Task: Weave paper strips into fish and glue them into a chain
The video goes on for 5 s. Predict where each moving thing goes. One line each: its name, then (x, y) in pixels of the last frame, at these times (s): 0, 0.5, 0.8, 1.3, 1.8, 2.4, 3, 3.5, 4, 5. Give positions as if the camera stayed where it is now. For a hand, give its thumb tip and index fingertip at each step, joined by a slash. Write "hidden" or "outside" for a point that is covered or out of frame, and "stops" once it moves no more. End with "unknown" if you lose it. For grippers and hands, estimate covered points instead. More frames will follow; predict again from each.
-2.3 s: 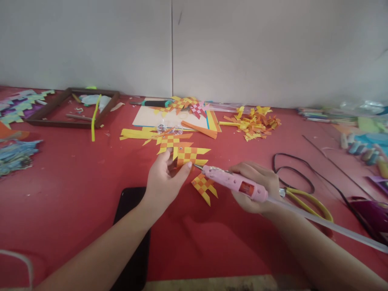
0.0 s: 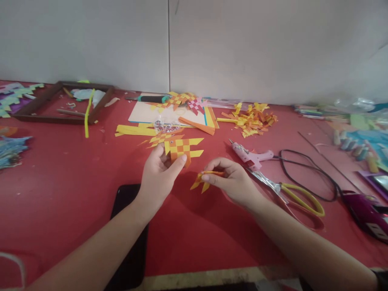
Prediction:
chain of woven yellow-orange paper fish: (164, 139) (168, 140) (172, 141) (172, 142) (173, 142) (176, 143) (176, 143) (176, 143) (173, 154) (163, 169)
left hand: (189, 154)/(182, 149) (196, 159)/(188, 151) (199, 163)/(189, 158) (200, 164)/(191, 156) (201, 164)/(191, 152) (201, 166)/(193, 154) (203, 166)/(193, 158) (203, 165)/(193, 153) (196, 175)/(191, 170) (195, 206)/(189, 185)
right hand: (201, 177)/(208, 175) (203, 173)/(212, 164) (205, 170)/(215, 157) (204, 169)/(214, 156) (204, 169)/(215, 153) (205, 168)/(217, 155) (204, 169)/(217, 157) (205, 168)/(217, 157) (201, 170)/(207, 159) (203, 197)/(191, 191)

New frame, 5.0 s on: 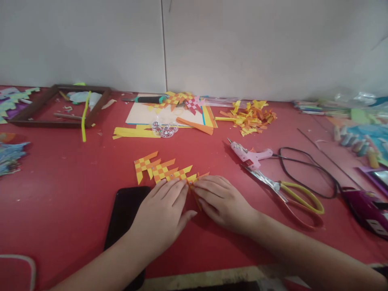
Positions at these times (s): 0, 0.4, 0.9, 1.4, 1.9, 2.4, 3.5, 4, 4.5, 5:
left hand: (194, 208)/(188, 186) (192, 205)/(187, 186) (191, 203)/(188, 186) (189, 203)/(186, 188) (190, 203)/(189, 184) (192, 203)/(189, 184) (189, 200)/(188, 184) (189, 201)/(188, 185) (187, 198)/(190, 188) (180, 193)/(181, 195)
right hand: (202, 198)/(190, 192) (201, 199)/(192, 190) (201, 188)/(191, 182) (197, 184)/(191, 184) (206, 177)/(200, 169) (207, 178)/(203, 170) (204, 180)/(201, 169) (197, 189)/(191, 185) (197, 189)/(191, 185) (202, 182)/(198, 175)

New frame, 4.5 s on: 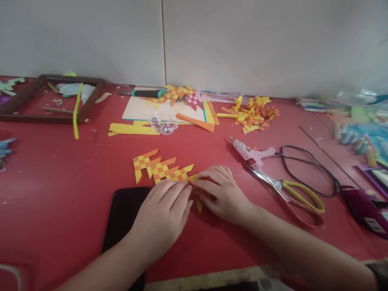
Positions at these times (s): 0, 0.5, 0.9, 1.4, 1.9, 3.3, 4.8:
pale green tassel with cord: hidden hidden hidden hidden hidden (236, 185) (212, 183)
left hand: (189, 199)/(192, 189) (182, 194)/(183, 197) (183, 210)/(185, 219) (196, 209)/(191, 180) (186, 191)/(180, 171) (203, 167)/(201, 167) (195, 188)/(195, 183)
right hand: (199, 189)/(193, 185) (204, 182)/(200, 175) (214, 168)/(209, 164) (213, 115)/(213, 121) (179, 105)/(179, 99) (228, 158)/(230, 162) (206, 178)/(201, 180)

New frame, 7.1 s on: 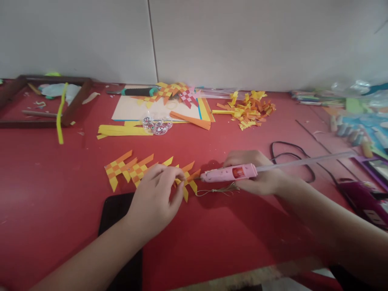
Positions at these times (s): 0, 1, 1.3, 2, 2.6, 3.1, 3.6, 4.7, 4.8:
pink hot glue gun: (230, 173) (224, 171) (225, 172) (223, 169) (223, 167) (220, 166) hidden (242, 143) (242, 143)
left hand: (177, 182)/(183, 180) (174, 187)/(185, 184) (173, 188)/(185, 184) (181, 186)/(192, 185) (181, 187)/(191, 187) (180, 187)/(192, 188) (180, 187)/(192, 189) (190, 187)/(192, 189) (188, 184)/(189, 188)
right hand: (230, 175)/(236, 178) (232, 173)/(242, 172) (233, 174)/(244, 173) (232, 172)/(243, 171) (232, 169)/(245, 168) (232, 161)/(245, 158) unknown

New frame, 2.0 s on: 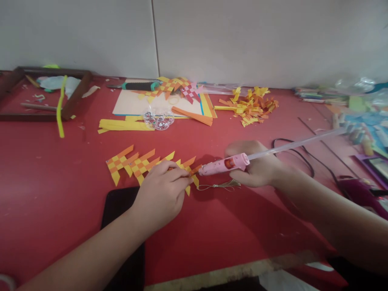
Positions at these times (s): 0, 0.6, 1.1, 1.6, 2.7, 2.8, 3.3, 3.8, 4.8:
pink hot glue gun: (225, 165) (226, 163) (223, 161) hidden (244, 139) stops
pale green tassel with cord: (226, 185) (226, 185) (226, 185) (226, 185) hidden hidden hidden hidden (210, 176)
left hand: (183, 181)/(194, 181) (183, 182)/(193, 182) (182, 182)/(193, 183) (182, 182)/(194, 184) (193, 181)/(194, 183) (190, 179)/(191, 182) (196, 183)/(193, 188) (193, 179)/(188, 194) (184, 181)/(190, 177)
right hand: (234, 168)/(246, 166) (234, 165)/(247, 164) (234, 157)/(248, 154) unknown

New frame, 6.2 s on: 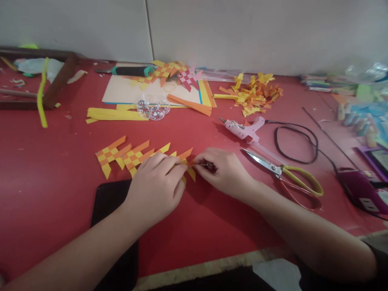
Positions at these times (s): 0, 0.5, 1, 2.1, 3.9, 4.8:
chain of woven yellow-orange paper fish: (133, 158) (133, 158) (133, 158) (133, 158) (133, 158) (103, 128)
single woven yellow-orange paper fish: (184, 162) (184, 162) (184, 162) (184, 162) (184, 162) (156, 154)
pale green tassel with cord: (207, 166) (207, 166) (209, 167) (209, 169) (223, 168) (211, 176)
left hand: (179, 175)/(186, 170) (181, 175)/(187, 170) (179, 176)/(189, 163) (183, 172)/(185, 167) (115, 132)/(121, 128) (54, 94)/(54, 103)

